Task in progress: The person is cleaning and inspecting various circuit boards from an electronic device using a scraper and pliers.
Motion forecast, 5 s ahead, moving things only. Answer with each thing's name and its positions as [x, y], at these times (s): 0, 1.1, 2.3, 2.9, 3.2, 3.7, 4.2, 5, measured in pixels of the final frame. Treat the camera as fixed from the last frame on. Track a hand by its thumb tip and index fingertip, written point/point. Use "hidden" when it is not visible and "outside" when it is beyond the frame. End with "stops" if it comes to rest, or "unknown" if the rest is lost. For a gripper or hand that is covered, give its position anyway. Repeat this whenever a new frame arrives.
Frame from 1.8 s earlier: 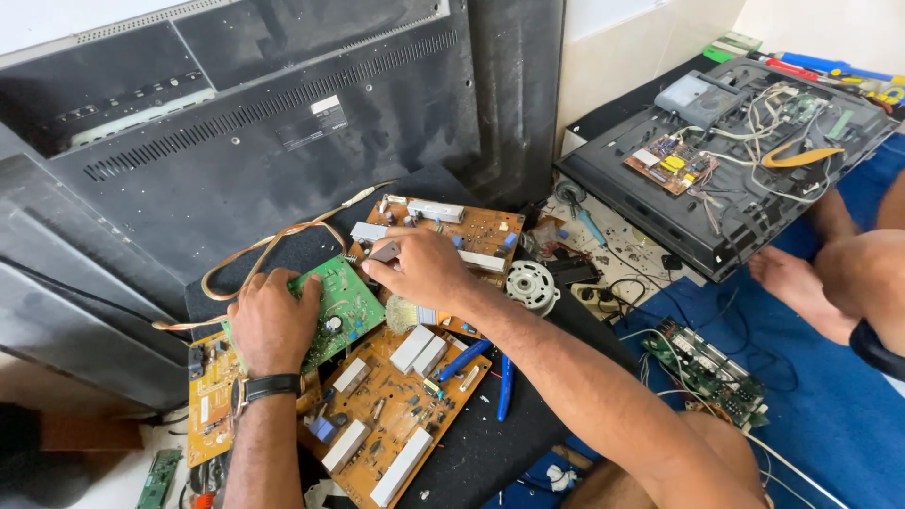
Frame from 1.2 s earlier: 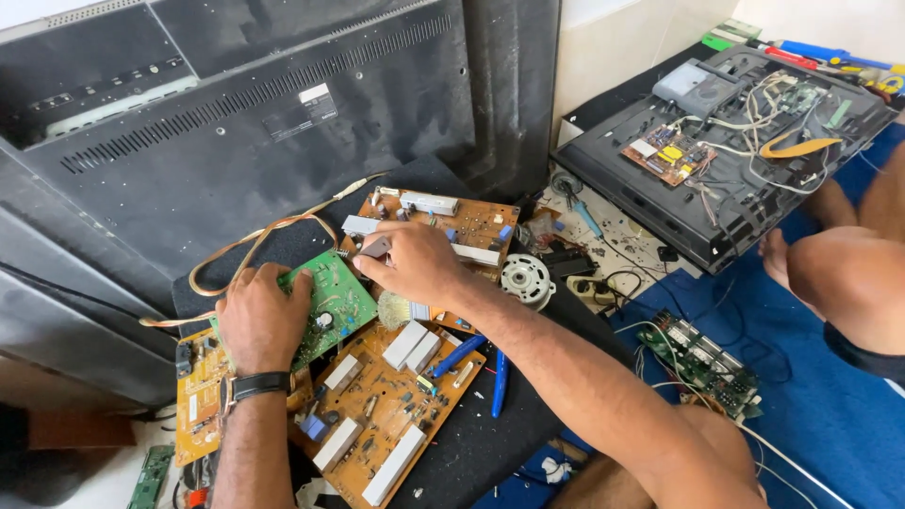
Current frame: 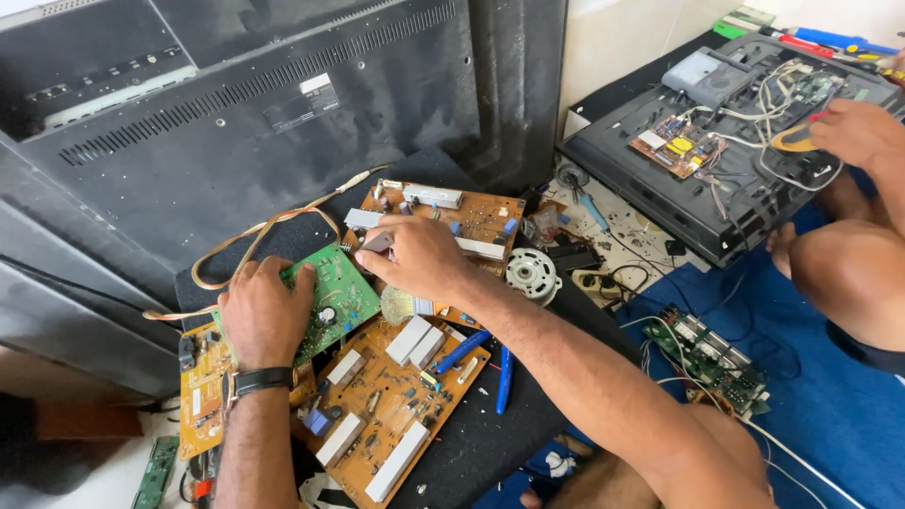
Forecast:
flat metal scraper blade: [376, 243] [402, 213] hidden hidden hidden [439, 234] stops
paintbrush with orange handle: [437, 308] [437, 308] hidden [341, 308] [371, 253] [374, 271] [364, 283] [360, 290]
left hand: [308, 270]/[290, 274] [307, 276]/[288, 279] [290, 277]/[275, 277] [293, 284]/[272, 283] [307, 282]/[288, 282] stops
right hand: [369, 252]/[373, 260] [402, 218]/[405, 207] unknown

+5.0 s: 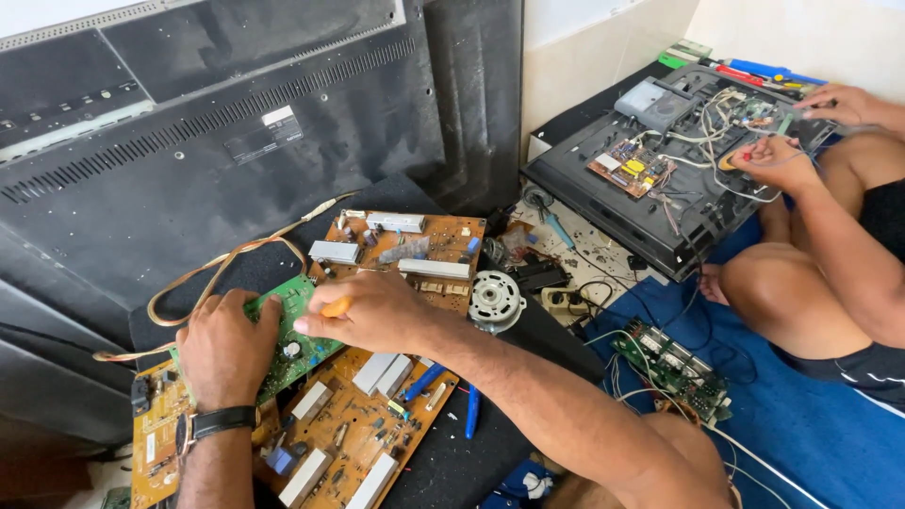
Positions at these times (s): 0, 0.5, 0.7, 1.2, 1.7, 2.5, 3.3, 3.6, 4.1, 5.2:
right hand: [303, 320]/[318, 315] [316, 304]/[339, 323] [315, 309]/[337, 327] [317, 310]/[323, 320] [318, 313]/[351, 329] [307, 314]/[336, 328] [307, 312]/[350, 327] [306, 316]/[353, 332] [307, 304]/[342, 324] [311, 304]/[360, 328]

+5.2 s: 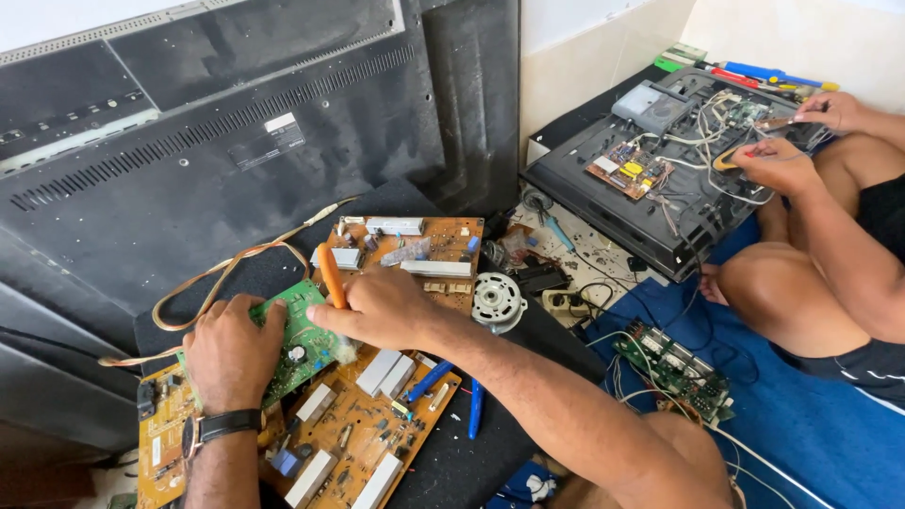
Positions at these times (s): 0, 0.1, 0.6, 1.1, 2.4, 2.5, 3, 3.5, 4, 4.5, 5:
paintbrush with orange handle: [338, 300] [342, 295] [339, 303] [340, 315] [396, 218] [400, 216] [399, 228] [400, 232] [398, 233] [400, 232] [392, 238]
right hand: [314, 308]/[362, 332] [314, 302]/[359, 328] [315, 307]/[361, 332] [311, 319]/[356, 337] [406, 205]/[424, 190] [418, 204]/[436, 192] [426, 220]/[433, 217] [424, 226]/[431, 217] [418, 233]/[425, 235] [414, 248]/[425, 244] [393, 236]/[403, 234]

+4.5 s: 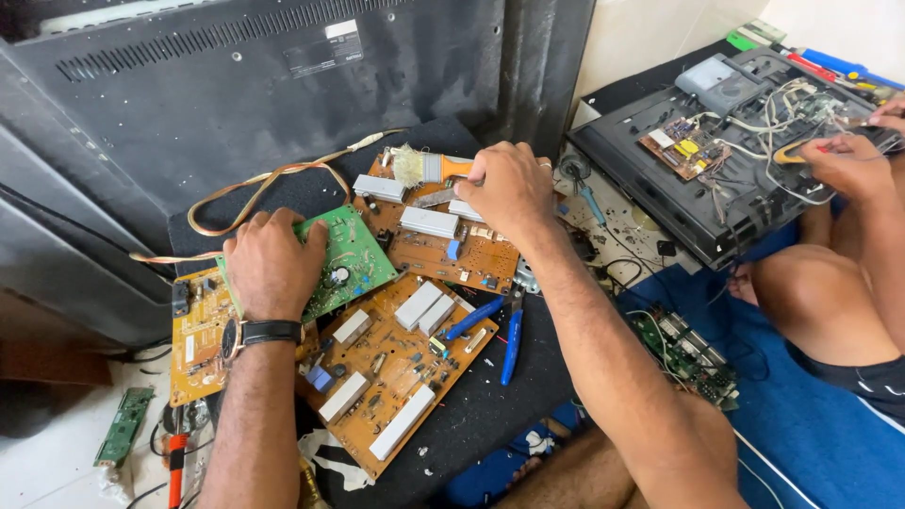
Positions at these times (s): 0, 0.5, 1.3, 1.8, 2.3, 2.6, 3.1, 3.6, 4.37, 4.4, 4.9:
flat metal scraper blade: [438, 197] [438, 197] [418, 215] [413, 235] [410, 237] [409, 236] stops
right hand: [460, 189]/[471, 187] [448, 169]/[458, 169] [414, 186]/[422, 191] [403, 211]/[412, 215] [395, 220]/[413, 223] stops

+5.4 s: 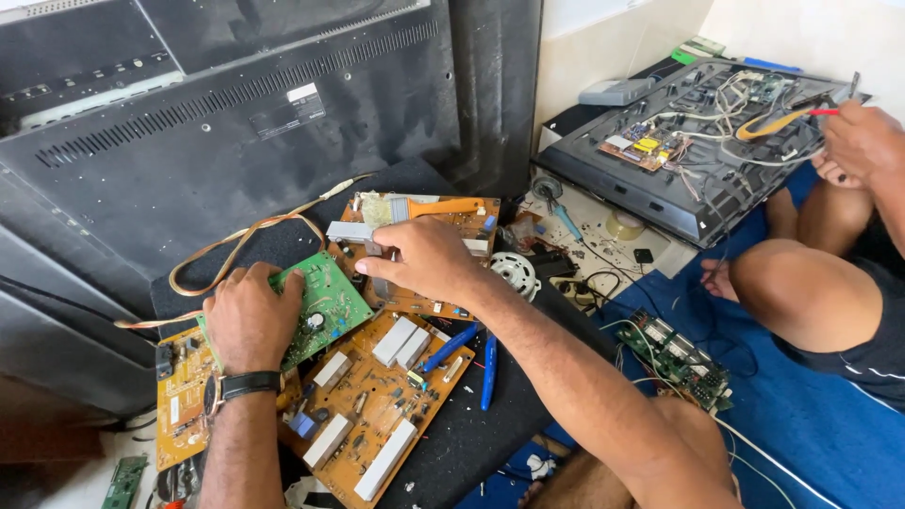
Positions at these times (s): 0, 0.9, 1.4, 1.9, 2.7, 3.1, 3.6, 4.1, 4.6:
flat metal scraper blade: [378, 267] [378, 268] [378, 269] [378, 265] [376, 266] [372, 279] [363, 284] [364, 257] [361, 245]
right hand: [363, 260]/[384, 265] [363, 261]/[386, 267] [367, 264]/[387, 267] [368, 266]/[384, 266] [370, 267]/[381, 264] [367, 287]/[378, 284] [374, 292]/[377, 287] [372, 266]/[365, 258] [374, 259]/[369, 257]

